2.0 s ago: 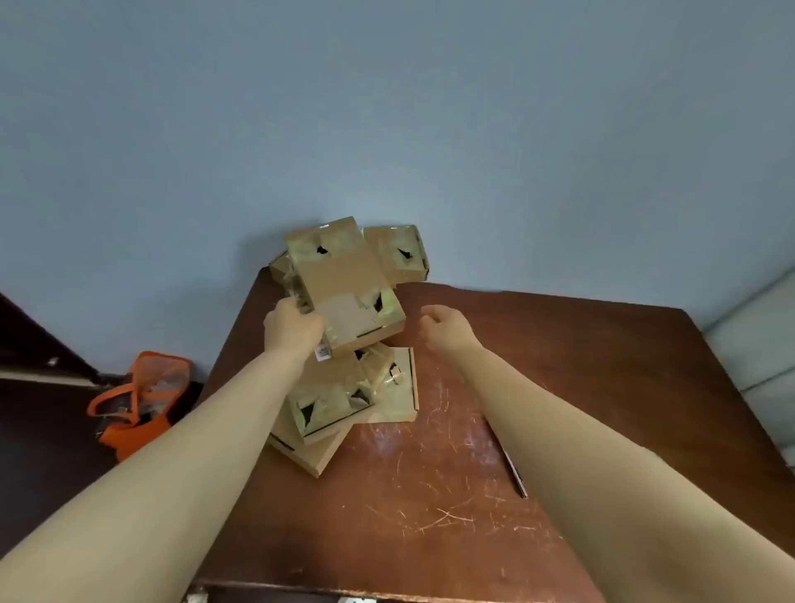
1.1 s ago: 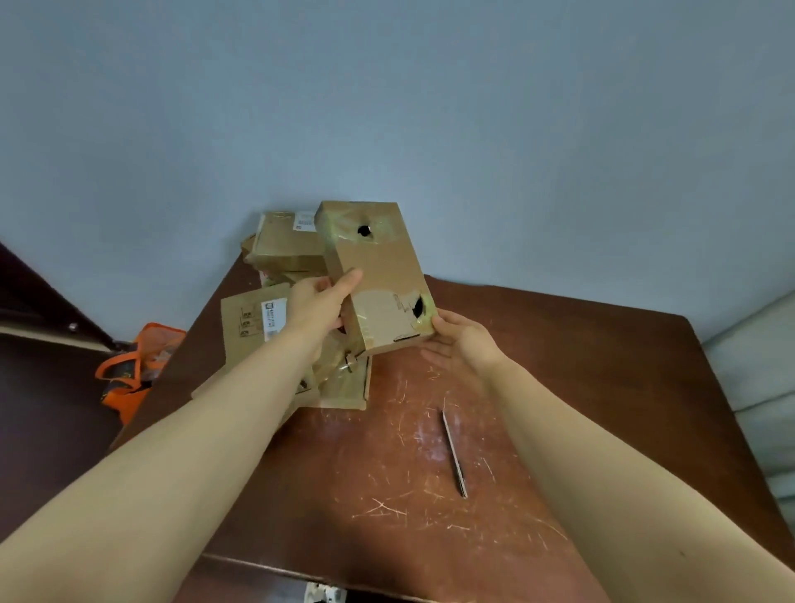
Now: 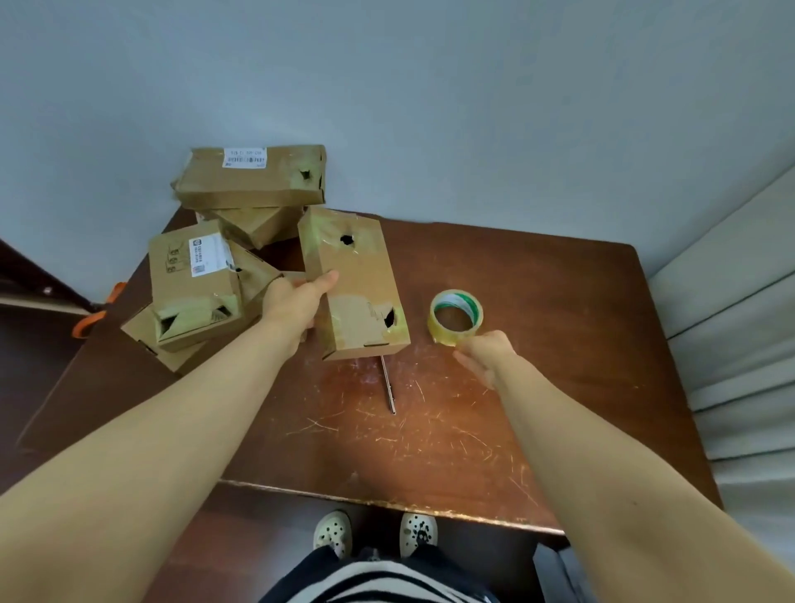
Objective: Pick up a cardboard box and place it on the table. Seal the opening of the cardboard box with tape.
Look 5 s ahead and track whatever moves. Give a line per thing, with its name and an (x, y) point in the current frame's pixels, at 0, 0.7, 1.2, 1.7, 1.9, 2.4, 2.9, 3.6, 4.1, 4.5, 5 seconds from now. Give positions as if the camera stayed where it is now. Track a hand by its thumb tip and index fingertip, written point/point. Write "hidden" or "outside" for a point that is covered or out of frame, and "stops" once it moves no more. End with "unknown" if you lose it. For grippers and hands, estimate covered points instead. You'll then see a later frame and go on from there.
flat cardboard box with two holes: (355, 283) (338, 306) (350, 382) (340, 388) (340, 382) (336, 382) (336, 382) (336, 382) (336, 382) (336, 382) (346, 387)
slim metal utility knife: (386, 379) (440, 355) (452, 359) stops
left hand: (337, 271)/(327, 281) (323, 300)/(317, 305) (336, 399)/(330, 415) (396, 439)/(378, 357) (400, 456)/(380, 358) (403, 456)/(387, 364) (401, 455)/(382, 361) (401, 456)/(381, 360) (400, 455)/(381, 361) (402, 454)/(381, 361) (318, 407)/(282, 348)
right hand: (455, 342)/(467, 334) (460, 380)/(446, 363) (405, 368)/(396, 365) (417, 395)/(396, 372) (417, 411)/(391, 373) (396, 440)/(393, 379) (407, 429)/(389, 377) (406, 446)/(386, 380) (400, 431)/(388, 366) (408, 437)/(384, 383) (336, 391)/(343, 349)

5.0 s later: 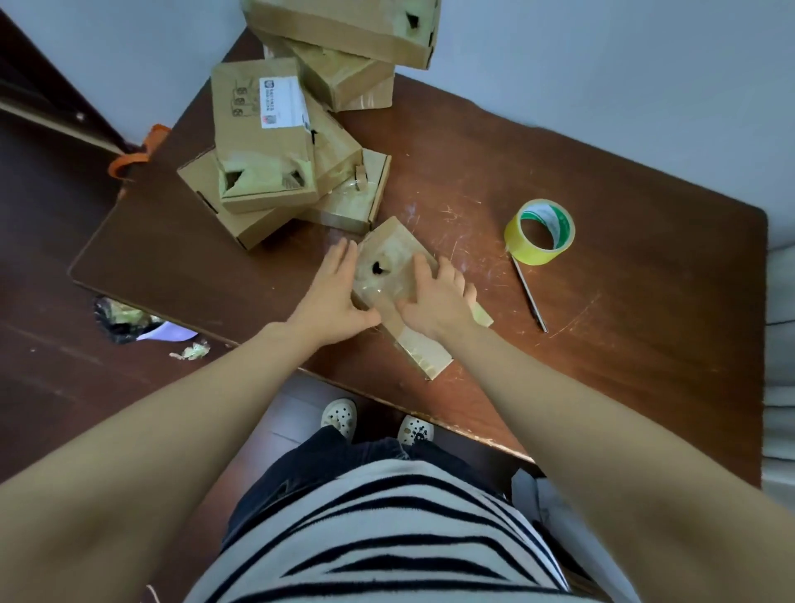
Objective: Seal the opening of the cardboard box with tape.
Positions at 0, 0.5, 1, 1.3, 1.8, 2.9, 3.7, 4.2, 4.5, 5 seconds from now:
yellowish roll of packing tape: (539, 233) (539, 233) (539, 233) (539, 233) (539, 233) (539, 233) (508, 200) (509, 201) (507, 210) (508, 209)
left hand: (380, 310)/(350, 237) (362, 331)/(350, 258) (363, 329)/(353, 258) (362, 333)/(352, 261) (362, 333)/(352, 262) (375, 294)/(365, 251) (509, 192)/(516, 194) (494, 210)/(512, 186) (493, 210)/(528, 184) (513, 208)/(529, 164)
right hand: (402, 297)/(414, 254) (360, 318)/(363, 269) (350, 332)/(360, 281) (365, 323)/(360, 283) (380, 356)/(357, 283) (501, 254)/(487, 221) (515, 245)/(514, 219) (508, 240)/(507, 224) (500, 239)/(504, 194) (505, 231)/(503, 201)

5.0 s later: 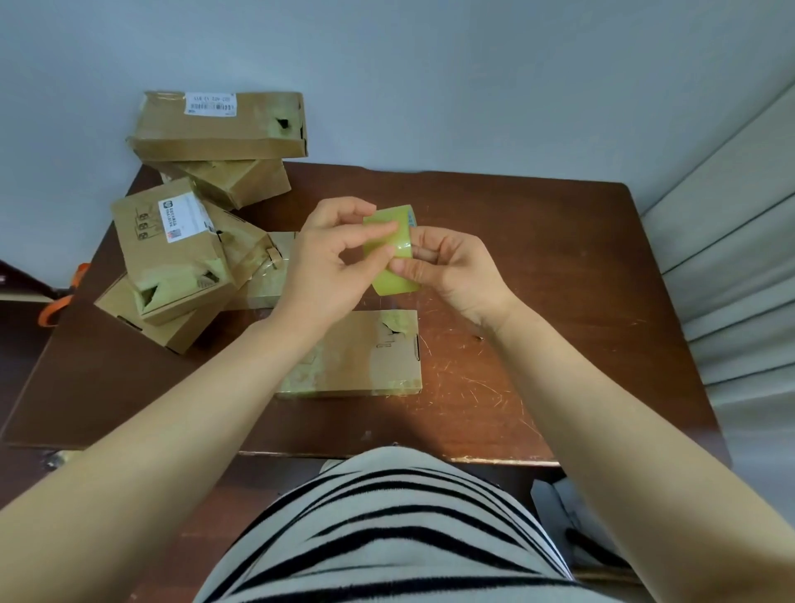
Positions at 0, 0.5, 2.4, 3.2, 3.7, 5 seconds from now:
yellowish roll of packing tape: (391, 250) (393, 260) (449, 234) (502, 246) stops
slim metal utility knife: (455, 309) (455, 309) (455, 309) (455, 309) (455, 309) (452, 261)
left hand: (391, 248)/(390, 211) (371, 210)/(376, 215) (353, 251)/(343, 254) (390, 262)/(385, 260) (391, 257)/(384, 255) (393, 254)/(388, 257)
right hand: (392, 268)/(381, 245) (380, 264)/(380, 283) (431, 214)/(434, 214) (465, 257)/(456, 254) (445, 294)/(456, 279) (451, 274)/(444, 260)

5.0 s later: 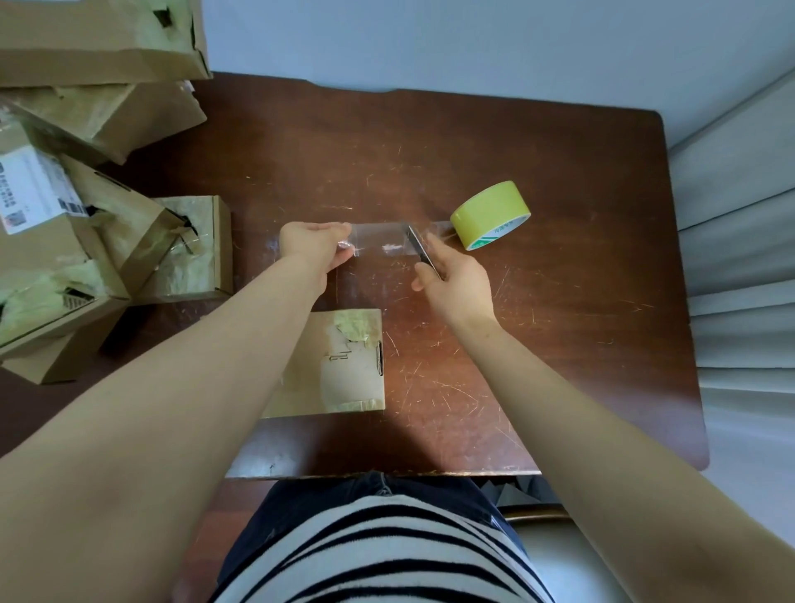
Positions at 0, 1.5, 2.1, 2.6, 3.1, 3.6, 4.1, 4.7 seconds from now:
slim metal utility knife: (425, 254) (404, 264) (429, 298) (446, 321) stops
short strip of clear tape: hidden (357, 247) (357, 297) (357, 325) (347, 320) (351, 320) (345, 326) (349, 328)
left hand: (350, 227)/(344, 229) (353, 237)/(349, 246) (338, 306)/(335, 304) (328, 336)/(327, 335) (321, 326)/(320, 326) (337, 328)/(322, 327) (331, 325)/(323, 326) (310, 328)/(315, 287)
right hand: (424, 261)/(417, 237) (400, 242)/(399, 237) (367, 314)/(370, 315) (378, 318)/(381, 346) (363, 309)/(370, 311) (362, 312)/(387, 289) (344, 384)/(342, 319) (351, 357)/(351, 303)

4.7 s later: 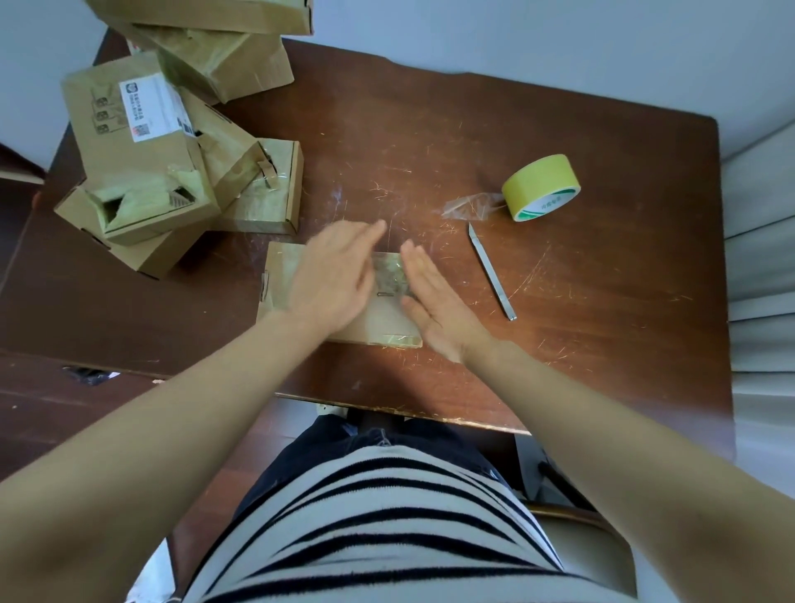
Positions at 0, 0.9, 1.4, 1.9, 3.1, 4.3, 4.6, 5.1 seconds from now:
left hand: (369, 256)/(376, 224) (404, 345)/(384, 262) (377, 349)/(370, 257) (387, 351)/(371, 253) (434, 206)/(432, 209) (439, 207)/(437, 218) (446, 203)/(444, 212) (455, 200)/(454, 204)
right hand: (400, 291)/(405, 244) (397, 290)/(400, 245) (392, 300)/(392, 252) (391, 306)/(394, 257) (481, 264)/(483, 247) (478, 269)/(483, 249) (474, 262)/(486, 247) (473, 208)/(479, 208)

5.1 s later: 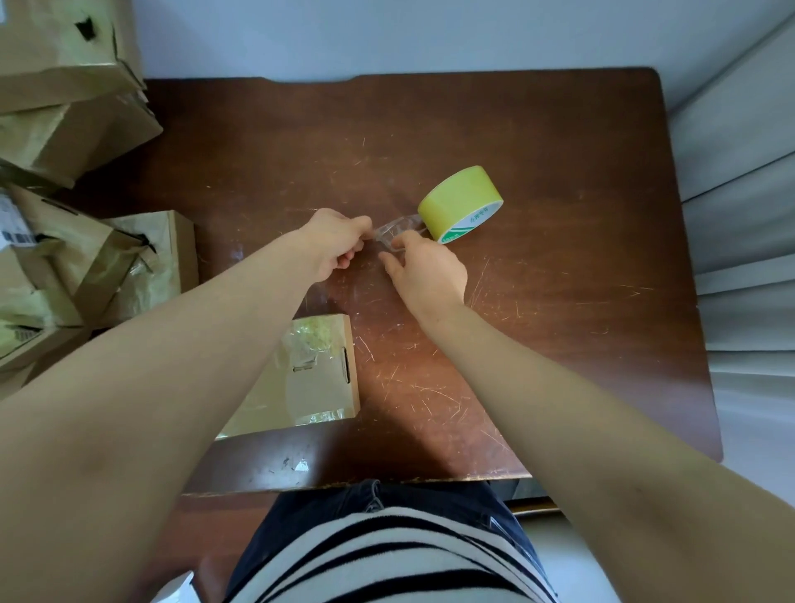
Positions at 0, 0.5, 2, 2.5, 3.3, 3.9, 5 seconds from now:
yellowish roll of packing tape: (461, 204) (461, 204) (461, 204) (455, 204) (444, 206) (449, 194) (512, 220)
left hand: (370, 235)/(369, 241) (350, 219)/(363, 260) (343, 176)/(353, 239) (370, 239)/(374, 236) (358, 189)/(351, 183) (317, 167)/(308, 174) (286, 226)/(285, 234)
right hand: (388, 245)/(399, 239) (388, 234)/(391, 234) (383, 240)/(384, 243) (431, 188)/(427, 160) (420, 176)/(456, 183) (495, 184)/(474, 188) (471, 186)/(489, 184)

